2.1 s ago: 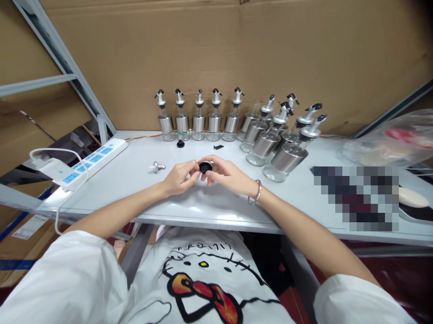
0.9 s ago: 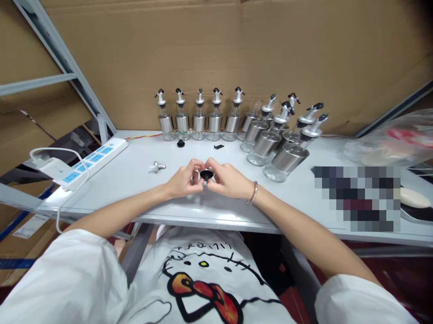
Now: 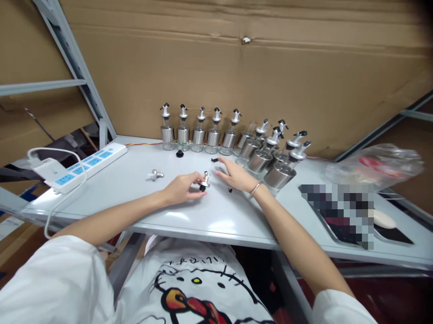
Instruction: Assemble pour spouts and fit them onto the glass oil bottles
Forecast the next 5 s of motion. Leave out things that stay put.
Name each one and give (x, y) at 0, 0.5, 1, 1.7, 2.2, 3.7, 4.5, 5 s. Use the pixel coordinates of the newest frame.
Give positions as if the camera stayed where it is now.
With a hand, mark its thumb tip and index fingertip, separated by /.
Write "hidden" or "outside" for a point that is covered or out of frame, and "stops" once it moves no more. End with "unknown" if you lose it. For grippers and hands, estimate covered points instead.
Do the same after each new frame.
black spout lever: (214, 160) (214, 165) (219, 169) (210, 172) (209, 168) (206, 168) (205, 170) (204, 173)
right hand: (216, 172)/(216, 160) (211, 171)/(211, 158) (224, 168)/(217, 165) (214, 174)/(213, 175) (213, 172)/(214, 175) (208, 173)/(213, 178) (201, 187)/(206, 174) (202, 182)/(207, 180)

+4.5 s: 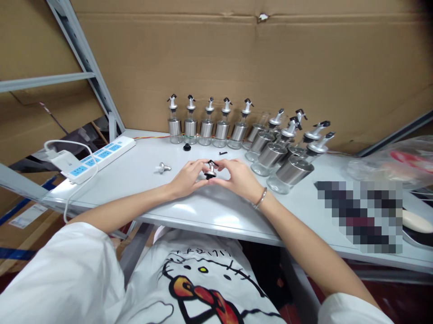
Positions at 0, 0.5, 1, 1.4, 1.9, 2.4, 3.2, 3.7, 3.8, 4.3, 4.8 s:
silver pour spout with black stopper: (210, 171) (210, 173) (209, 170) (209, 171) (211, 175) (208, 176) (232, 167) (261, 157) (260, 159) (267, 162) (309, 148)
black spout lever: (212, 163) (211, 166) (212, 162) (209, 164) (214, 166) (207, 168) (229, 152) (258, 149) (257, 150) (265, 153) (355, 131)
glass oil bottle with steel sleeve: (255, 132) (255, 132) (255, 132) (255, 132) (255, 132) (255, 132) (255, 132) (255, 132) (254, 133) (263, 122) (263, 113)
left hand: (211, 181)/(208, 173) (214, 185)/(208, 175) (212, 180)/(209, 172) (213, 185)/(208, 173) (213, 186)/(210, 178) (209, 185)/(206, 179) (217, 148)/(223, 138) (260, 118)/(269, 104) (263, 117)/(269, 109) (274, 97)/(278, 92) (261, 72)/(263, 53)
right hand: (208, 180)/(213, 168) (209, 176)/(214, 174) (211, 174)/(215, 175) (210, 175)/(214, 175) (210, 177)/(223, 180) (206, 186)/(203, 182) (222, 165)/(221, 165) (245, 172)/(244, 162) (245, 172)/(242, 163) (253, 169)/(248, 166) (279, 158)/(321, 138)

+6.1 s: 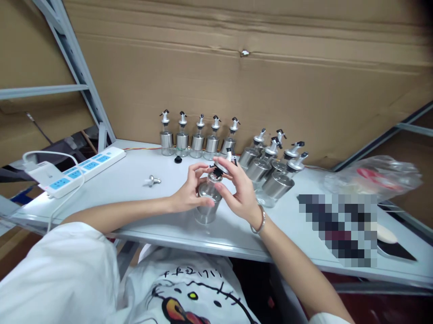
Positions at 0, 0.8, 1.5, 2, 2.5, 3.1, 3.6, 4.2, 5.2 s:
silver pour spout with black stopper: (224, 165) (225, 160) (223, 162) (223, 160) (224, 160) (224, 159) (222, 170) (227, 168) (236, 142)
black spout lever: (231, 153) (229, 151) (226, 153) (225, 151) (226, 152) (227, 151) (225, 162) (230, 160) (239, 137)
glass oil bottle with steel sleeve: (208, 196) (211, 199) (211, 200) (211, 199) (211, 200) (212, 198) (213, 199) (226, 198) (231, 163)
left hand: (214, 207)/(208, 171) (214, 225)/(213, 210) (215, 225)/(213, 211) (215, 224)/(215, 211) (215, 225)/(215, 211) (215, 215)/(224, 200) (217, 219)/(223, 189) (234, 189)/(236, 165) (235, 153)/(241, 142)
right hand: (217, 185)/(217, 158) (216, 179)/(225, 161) (216, 177)/(220, 168) (217, 174)/(215, 165) (216, 174)/(213, 167) (210, 184)/(215, 159) (219, 178)/(225, 160) (258, 171)/(255, 151) (327, 144)/(336, 139)

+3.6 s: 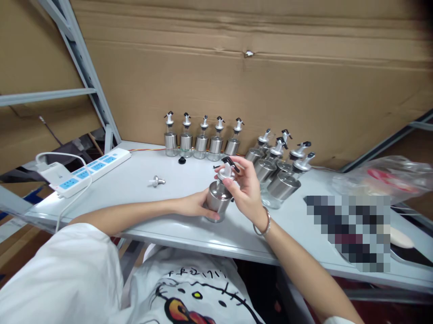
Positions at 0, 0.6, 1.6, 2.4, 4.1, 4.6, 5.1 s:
silver pour spout with black stopper: (227, 170) (231, 169) (240, 142) (248, 143) (265, 138) stops
black spout lever: (229, 162) (234, 161) (243, 138) (251, 136) (269, 131) stops
glass oil bottle with steel sleeve: (217, 200) (226, 199) (233, 165) (239, 167) (255, 156) (252, 159) (252, 159)
silver pour spout: (157, 182) (157, 182) (157, 182) (157, 182) (157, 182) (157, 182) (179, 165)
left hand: (221, 220)/(227, 190) (238, 189)/(241, 165) (239, 153)/(246, 142) (246, 168)/(246, 145) (259, 177)/(264, 159) (221, 168)/(227, 168) (183, 163)/(188, 164)
right hand: (224, 179)/(229, 160) (263, 171)/(260, 151) (335, 143)/(345, 139) (249, 173)/(259, 160) (288, 127)/(284, 135) (337, 124)/(348, 122) unknown

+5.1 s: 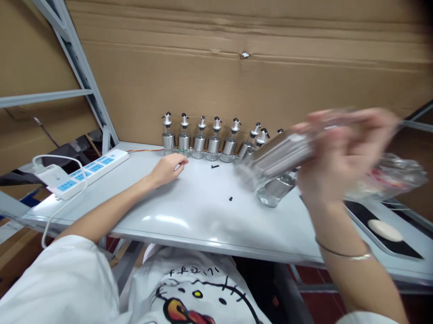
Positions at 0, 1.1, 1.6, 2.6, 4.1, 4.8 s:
silver pour spout: (178, 167) (200, 207) (208, 187) (212, 190) (213, 200) (212, 199)
small black spout cap: (231, 198) (231, 198) (231, 198) (231, 198) (231, 198) (225, 185)
left hand: (182, 164)/(186, 165) (203, 210)/(203, 212) (214, 182)/(210, 181) (215, 208)/(218, 196) (215, 217)/(216, 208) (215, 215)/(217, 206)

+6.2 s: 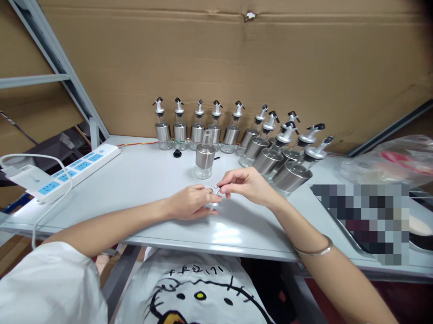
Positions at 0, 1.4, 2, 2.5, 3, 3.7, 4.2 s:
silver pour spout: (215, 193) (214, 198) (213, 198) (208, 191) (224, 182) (219, 180) (219, 179)
black rubber stopper: (177, 154) (177, 154) (177, 154) (177, 153) (206, 183) stops
left hand: (216, 213)/(221, 203) (215, 217)/(224, 207) (212, 216)/(217, 198) (179, 154)/(181, 152) (198, 177)/(198, 178) (203, 182)/(201, 180) (209, 189)/(205, 179)
right hand: (218, 191)/(221, 190) (221, 194)/(213, 194) (213, 184)/(226, 198) (213, 184)/(214, 197) (224, 176)/(228, 188) (222, 178)/(223, 185) (222, 180)/(223, 184)

